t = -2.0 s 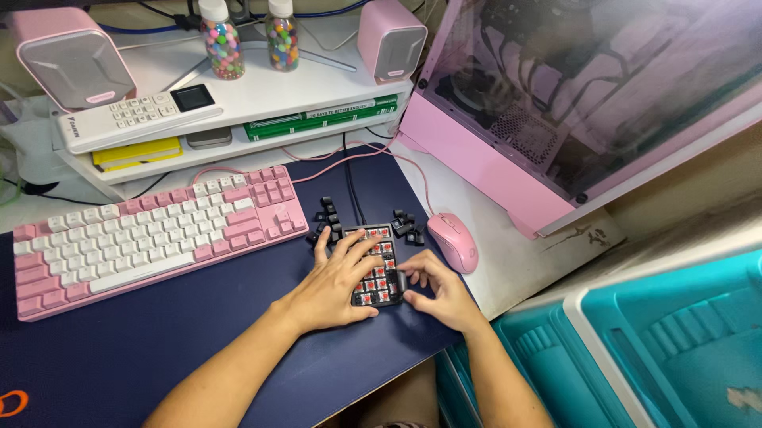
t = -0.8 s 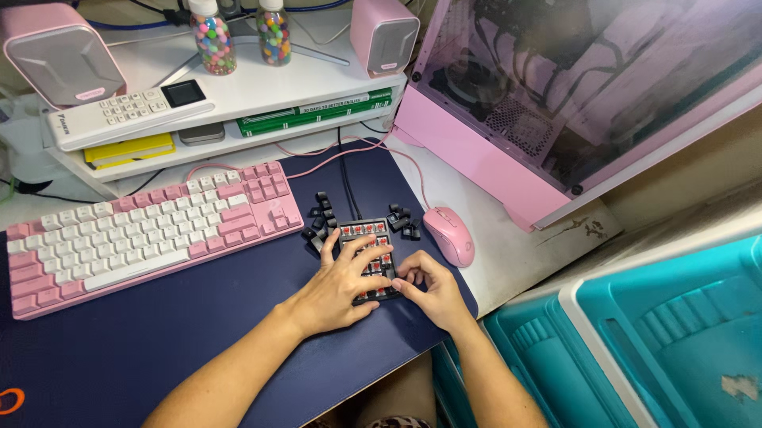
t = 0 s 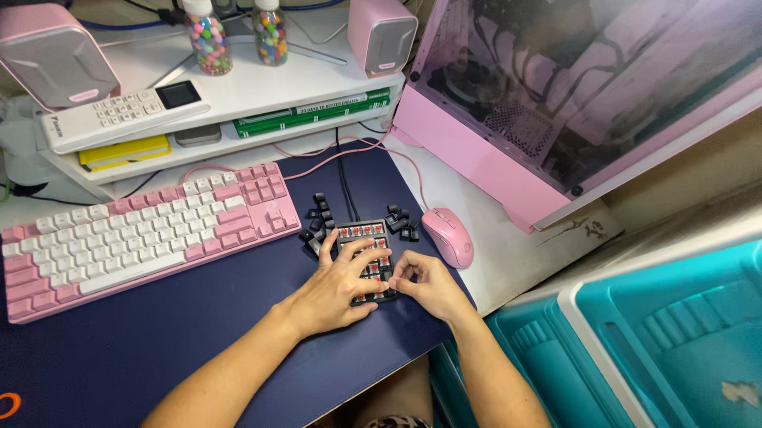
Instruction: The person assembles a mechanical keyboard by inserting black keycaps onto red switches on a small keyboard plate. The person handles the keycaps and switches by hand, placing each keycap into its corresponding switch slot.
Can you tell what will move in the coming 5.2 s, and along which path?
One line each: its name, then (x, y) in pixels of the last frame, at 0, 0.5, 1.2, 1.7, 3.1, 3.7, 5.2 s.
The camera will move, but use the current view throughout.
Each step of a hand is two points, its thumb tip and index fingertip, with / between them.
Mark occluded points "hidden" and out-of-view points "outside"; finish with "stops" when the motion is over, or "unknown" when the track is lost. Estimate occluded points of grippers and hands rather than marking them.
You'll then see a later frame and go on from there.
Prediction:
long black keycap: (408, 235) (409, 234) (409, 233) (375, 255) (382, 256) stops
left hand: (371, 313)/(385, 294) (375, 302)/(379, 270) (371, 270)/(372, 247) (368, 263)/(368, 237) (368, 268)/(373, 263) (368, 272)/(379, 259) (363, 264)/(377, 253)
right hand: (388, 284)/(396, 280) (407, 240)/(411, 230) (392, 241)/(407, 221) (372, 276)/(376, 247) (384, 273)/(379, 244) (387, 265)/(377, 243) (389, 254)/(389, 249)

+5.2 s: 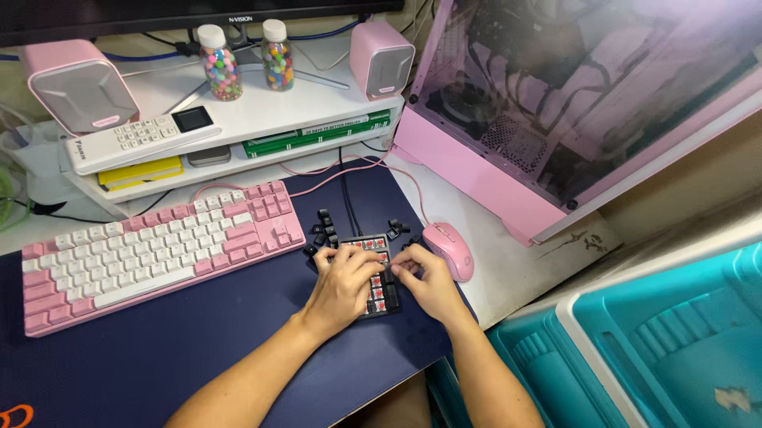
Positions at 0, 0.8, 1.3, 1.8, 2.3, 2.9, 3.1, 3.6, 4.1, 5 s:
small black keycap: hidden (409, 248) (409, 238) (384, 266) (384, 270) (382, 270) (381, 268) stops
right hand: (393, 270)/(393, 266) (415, 252)/(408, 248) (414, 258)/(405, 244) (385, 279)/(389, 258) (379, 282)/(386, 264) (380, 285)/(379, 261) (379, 283)/(380, 256) stops

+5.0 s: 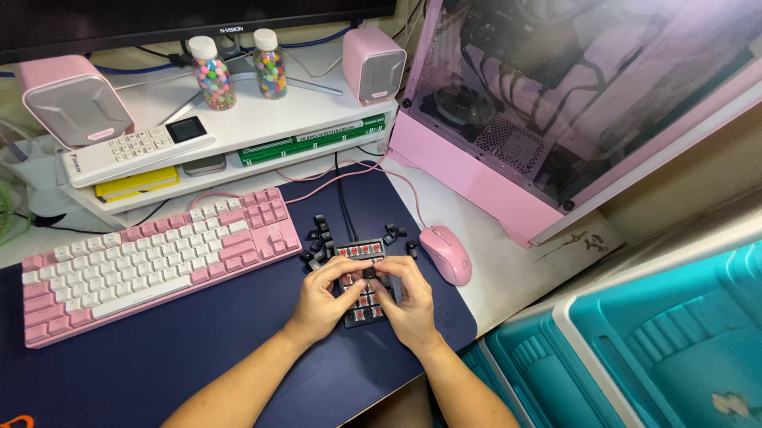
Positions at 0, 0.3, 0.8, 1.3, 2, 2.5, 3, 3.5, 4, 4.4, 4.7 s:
small black keycap: (369, 273) (371, 275) (411, 274) hidden hidden hidden hidden (410, 281) stops
small black keycap: (412, 253) (412, 253) (412, 253) (412, 253) (409, 270) (392, 290) (389, 295) (390, 298) (384, 296) stops
left hand: (364, 284)/(371, 264) (364, 287)/(370, 266) (377, 289)/(381, 272) (378, 290)/(379, 276) (378, 288)/(380, 275) (381, 293)/(384, 282) (379, 294)/(385, 282) (379, 298)/(381, 289) (375, 292)/(380, 285) stops
right hand: (370, 285)/(376, 265) (371, 287)/(374, 267) (413, 283)/(418, 270) (411, 261)/(409, 250) (405, 280)/(413, 266) (389, 301)/(398, 282) (381, 304)/(391, 280) (382, 305)/(395, 296) (380, 306)/(389, 288) stops

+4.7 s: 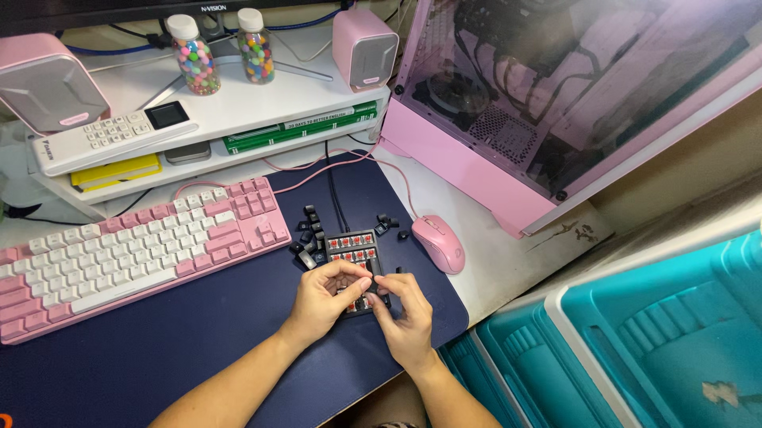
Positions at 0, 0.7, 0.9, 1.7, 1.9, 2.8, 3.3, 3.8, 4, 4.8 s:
small black keycap: (373, 285) (403, 289) (399, 294) stops
small black keycap: (402, 235) (402, 235) (402, 235) (399, 234) (398, 234) (373, 277) (373, 280) (393, 258) stops
left hand: (366, 283)/(368, 276) (373, 290)/(377, 282) (372, 291)/(375, 282) (357, 277)/(359, 269) (364, 287)/(366, 280) (368, 289)/(372, 271) (368, 286)/(371, 275) (368, 285)/(371, 273) (365, 282)/(368, 271) (361, 265)/(363, 256)
right hand: (369, 297)/(376, 277) (403, 302)/(406, 284) (402, 307)/(402, 291) (401, 243)/(400, 237) (400, 245)/(398, 233) (377, 292)/(381, 271) (372, 293)/(376, 269) (395, 267)/(399, 253) (393, 265)/(391, 253) (390, 234)/(385, 218)

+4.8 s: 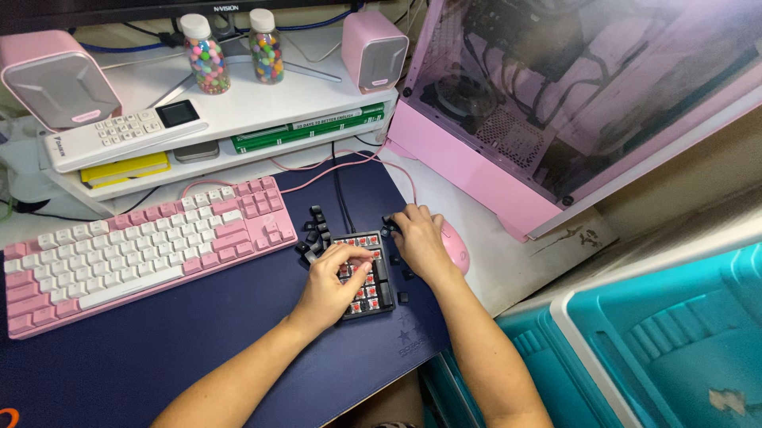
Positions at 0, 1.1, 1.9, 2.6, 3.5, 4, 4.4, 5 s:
small black keycap: (389, 229) (384, 258) (385, 261) (370, 247) (342, 244) stops
left hand: (368, 267)/(370, 258) (376, 261)/(377, 251) (375, 271)/(376, 262) (354, 243)/(359, 236) (332, 245)/(333, 235) (335, 245)/(333, 238) (333, 247)/(333, 242) (334, 250)/(333, 234)
right hand: (396, 236)/(392, 219) (388, 271)/(391, 249) (386, 275)/(393, 253) (371, 258)/(376, 241) (344, 250)/(339, 241) (342, 248)/(340, 245) (342, 250)/(339, 247) (344, 247)/(340, 240)

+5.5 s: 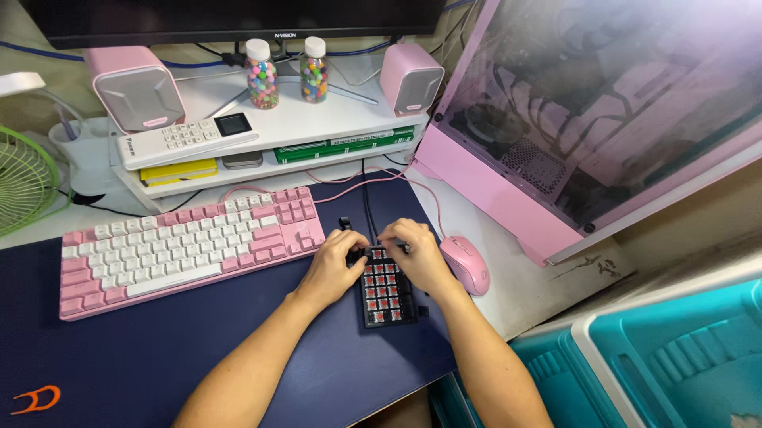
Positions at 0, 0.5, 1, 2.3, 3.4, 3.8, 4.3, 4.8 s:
small black keycap: (415, 236) (415, 236) (423, 242) (411, 268) (408, 270) (408, 269) (404, 274) (445, 263)
left hand: (365, 260)/(366, 247) (384, 256)/(384, 247) (401, 260)/(402, 252) (402, 267)/(408, 261) (399, 269)/(404, 262) (399, 272)/(403, 263) (394, 277)/(397, 269) (372, 270)/(377, 263)
right hand: (386, 245)/(383, 239) (428, 245)/(424, 238) (424, 254)/(424, 241) (408, 279)/(417, 264) (405, 282)/(409, 263) (405, 279)/(408, 262) (400, 287)/(404, 269) (439, 272)/(446, 261)

